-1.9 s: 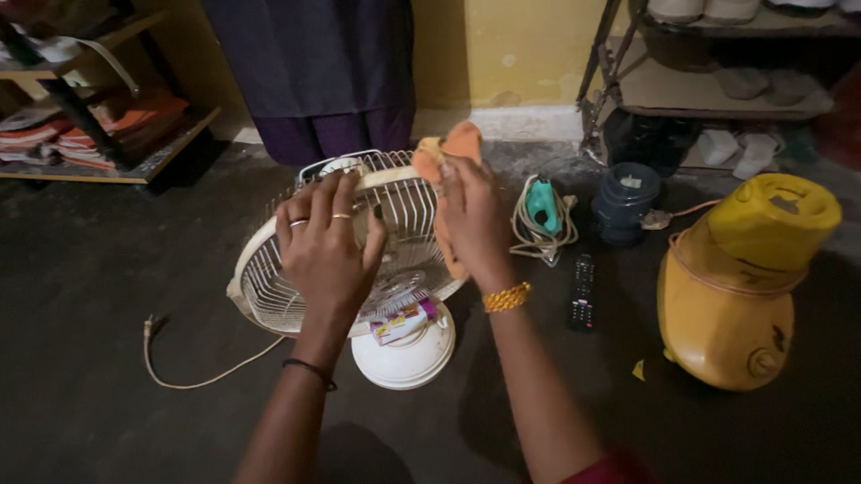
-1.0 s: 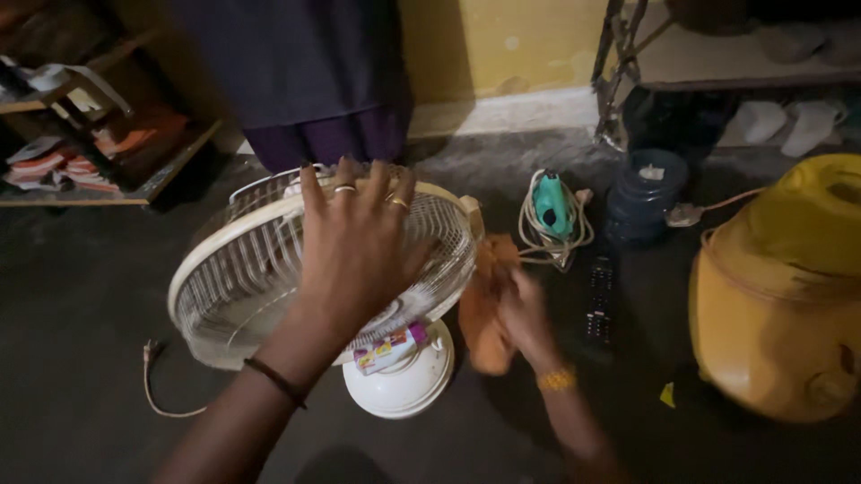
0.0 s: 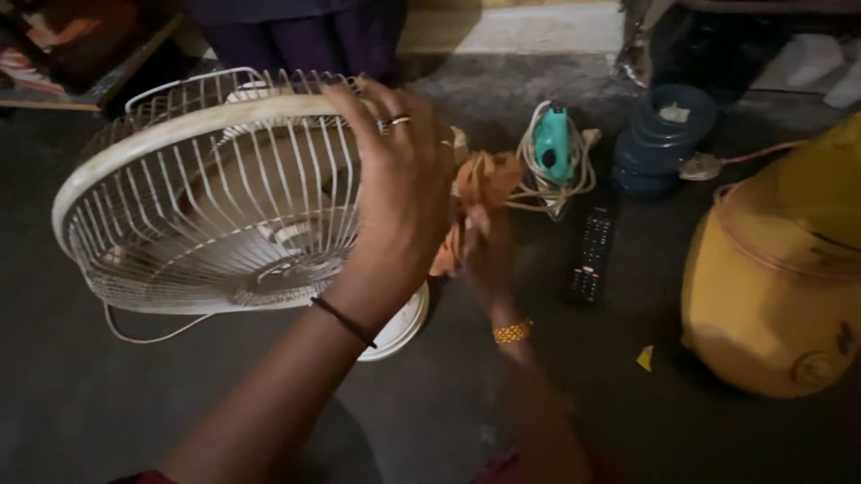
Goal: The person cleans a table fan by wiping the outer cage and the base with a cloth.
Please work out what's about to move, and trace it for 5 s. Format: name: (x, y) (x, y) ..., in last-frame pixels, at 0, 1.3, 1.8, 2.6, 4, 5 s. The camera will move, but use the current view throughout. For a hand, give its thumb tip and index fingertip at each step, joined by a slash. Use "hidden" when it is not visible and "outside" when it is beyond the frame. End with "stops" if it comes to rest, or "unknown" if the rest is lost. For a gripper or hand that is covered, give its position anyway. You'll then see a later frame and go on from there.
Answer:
white table fan: (262, 222) (277, 211) (277, 212) (272, 215) (319, 214) (414, 189)
orange cloth: (479, 195) (424, 262) (474, 212) (422, 289) (394, 333) (301, 305)
left hand: (435, 169)/(408, 100) (435, 169)/(414, 105) (454, 175)/(418, 111) (442, 172)/(425, 120) (315, 387)/(305, 351) (277, 319)/(292, 314)
right hand: (477, 216)/(459, 218) (398, 294)/(404, 272) (435, 234)/(442, 218) (378, 315)/(388, 302) (366, 360)/(388, 315) (303, 319)/(320, 319)

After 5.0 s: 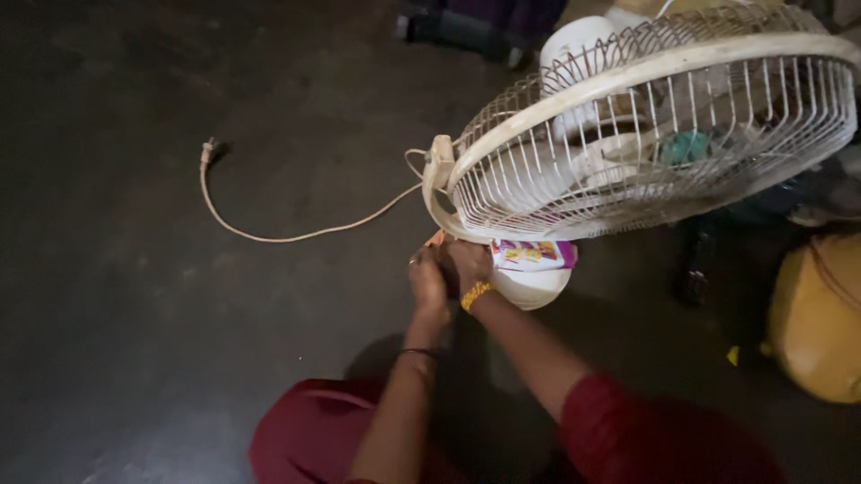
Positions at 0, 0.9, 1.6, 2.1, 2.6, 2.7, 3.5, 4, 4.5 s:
white table fan: (619, 161) (574, 164) (572, 156) (569, 156) (577, 153) (579, 153) (571, 157) stops
orange cloth: (436, 242) (565, 304) (560, 254) (546, 278) (521, 306) (536, 297) (551, 280) (551, 304) (552, 282)
left hand: (428, 251)/(431, 249) (520, 309)/(515, 286) (512, 322)/(491, 263) (509, 327)/(489, 269) (508, 312)/(491, 299) (508, 305)/(489, 270) (498, 309)/(484, 268) (507, 311)/(490, 272) (507, 326)/(503, 276)
right hand: (439, 256)/(450, 260) (576, 298)/(589, 284) (566, 262)/(586, 246) (538, 297)/(571, 278) (542, 309)/(551, 299) (552, 288)/(561, 279) (551, 278)/(567, 260) (556, 308)/(574, 289) (562, 259)/(585, 230)

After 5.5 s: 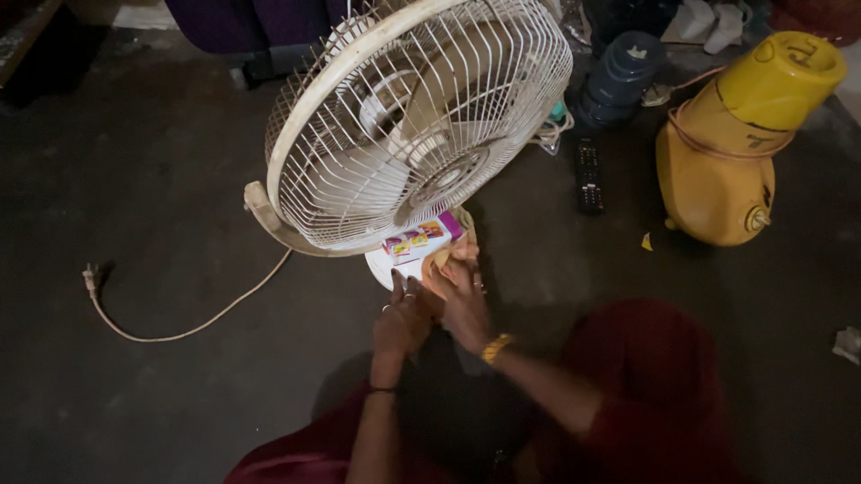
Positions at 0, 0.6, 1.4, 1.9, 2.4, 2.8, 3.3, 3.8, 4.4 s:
white table fan: (414, 145) (425, 145) (461, 157) (452, 146) (456, 143) (448, 161) (446, 148) (440, 166) (421, 165)
orange cloth: (449, 261) (451, 268) (415, 144) (392, 18) (341, 58) (442, 16) (360, 44) (459, 19) (539, 20)
left hand: (428, 316)/(412, 279) (430, 318)/(416, 279) (416, 189)/(393, 89) outside (306, 53)/outside (407, 31)/outside (361, 82)/(302, 7) (412, 24)/outside (512, 30)/outside
right hand: (447, 294)/(442, 260) (453, 284)/(454, 251) (571, 57)/(555, 13) outside outside outside outside (503, 2)/outside (523, 12)/outside

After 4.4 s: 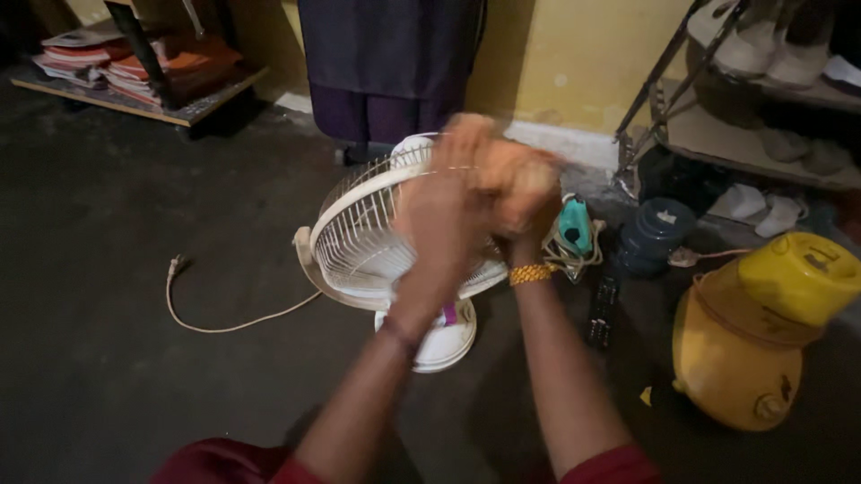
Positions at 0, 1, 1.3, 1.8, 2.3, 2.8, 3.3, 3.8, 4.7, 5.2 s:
white table fan: (417, 249) (426, 240) (432, 234) (420, 219) (411, 225) (417, 221) (423, 217) (432, 214) stops
orange cloth: (498, 177) (304, 227) (301, 273) (298, 249) (295, 279) (313, 280) (295, 260) (298, 245) (312, 268) (308, 244)
left hand: (483, 179)/(483, 122) (300, 243)/(288, 213) (289, 268)/(297, 254) (294, 261)/(291, 242) (291, 275)/(291, 262) (315, 274)/(312, 262) (298, 266)/(280, 250) (295, 257)/(289, 243) (307, 270)/(299, 254) (303, 259)/(299, 236)
right hand: (513, 167)/(515, 151) (513, 159)/(498, 145) (509, 144)/(496, 131) (296, 199)/(311, 170) (291, 198)/(308, 179) (294, 191)/(309, 178) (291, 190)/(307, 178) (298, 190)/(315, 178) stops

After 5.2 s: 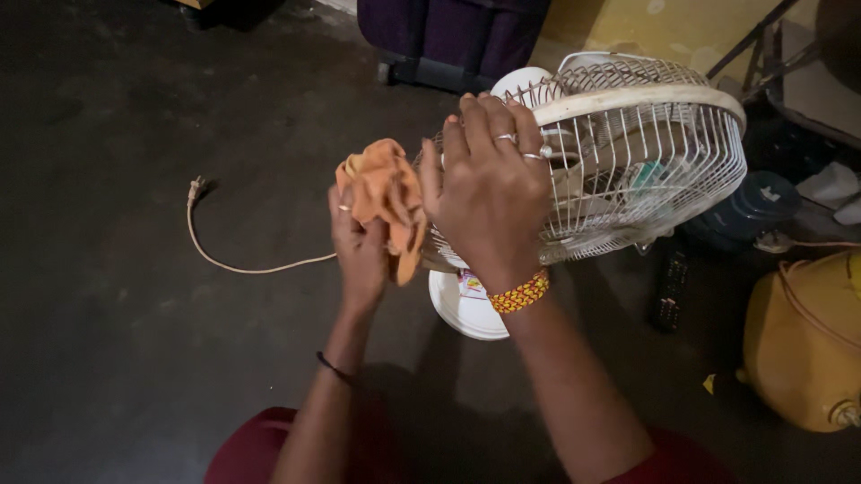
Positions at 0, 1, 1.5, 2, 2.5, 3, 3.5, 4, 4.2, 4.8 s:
white table fan: (565, 181) (565, 179) (562, 183) (556, 182) (556, 181) (564, 200) (571, 193) (581, 187) (586, 191) (579, 193)
orange cloth: (385, 196) (374, 238) (392, 196) (395, 241) (413, 253) (448, 304) (570, 356) (656, 242) (633, 238) (552, 270)
left hand: (378, 215)/(373, 185) (385, 227)/(396, 220) (394, 191)/(386, 165) (391, 242)/(387, 207) (420, 245)/(403, 223) (448, 299)/(435, 277) (570, 331)/(587, 316) (746, 146)/(757, 68) (740, 172)/(741, 96) (741, 158)/(739, 87)
right hand: (433, 137)/(457, 120) (435, 138)/(457, 118) (432, 142)/(455, 121) (427, 142)/(450, 120) (426, 142)/(453, 119) (436, 186)/(438, 167) (556, 365)/(565, 315) (645, 236)/(664, 217) (639, 241)/(643, 224) (542, 290)/(542, 263)

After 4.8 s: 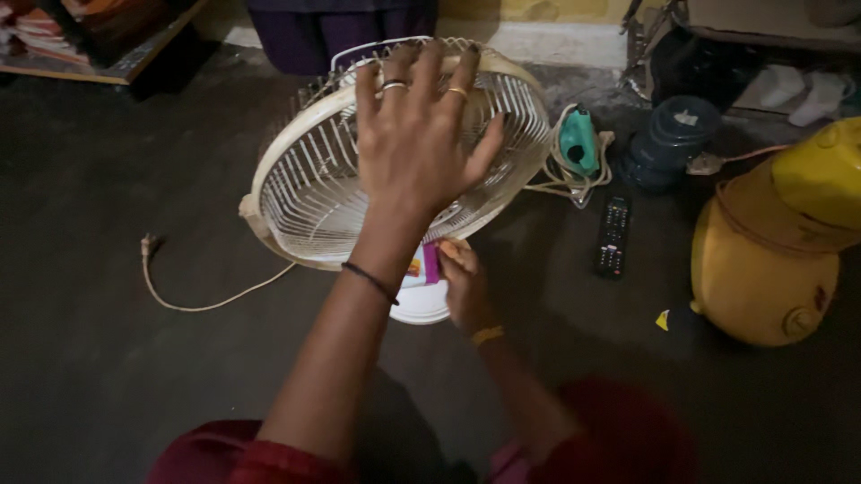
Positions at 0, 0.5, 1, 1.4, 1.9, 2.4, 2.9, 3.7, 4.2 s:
orange cloth: (452, 250) (570, 144) (531, 197) (499, 217) (451, 249) (480, 261) (479, 152) (421, 229) (452, 234)
left hand: (494, 113)/(463, 49) (496, 115)/(466, 47) (489, 108)/(461, 47) (488, 106)/(458, 43) (485, 100)/(453, 37) (481, 130)/(445, 24) (465, 70)/(420, 22) (438, 59)/(414, 32) (431, 59)/(412, 35)
right hand: (449, 271)/(438, 246) (562, 162)/(578, 133) (528, 188)/(535, 165) (488, 227)/(486, 199) (452, 277)/(439, 248) (488, 270)/(482, 262) (448, 187)/(455, 153) (407, 235)/(423, 218) (448, 251)/(442, 221)

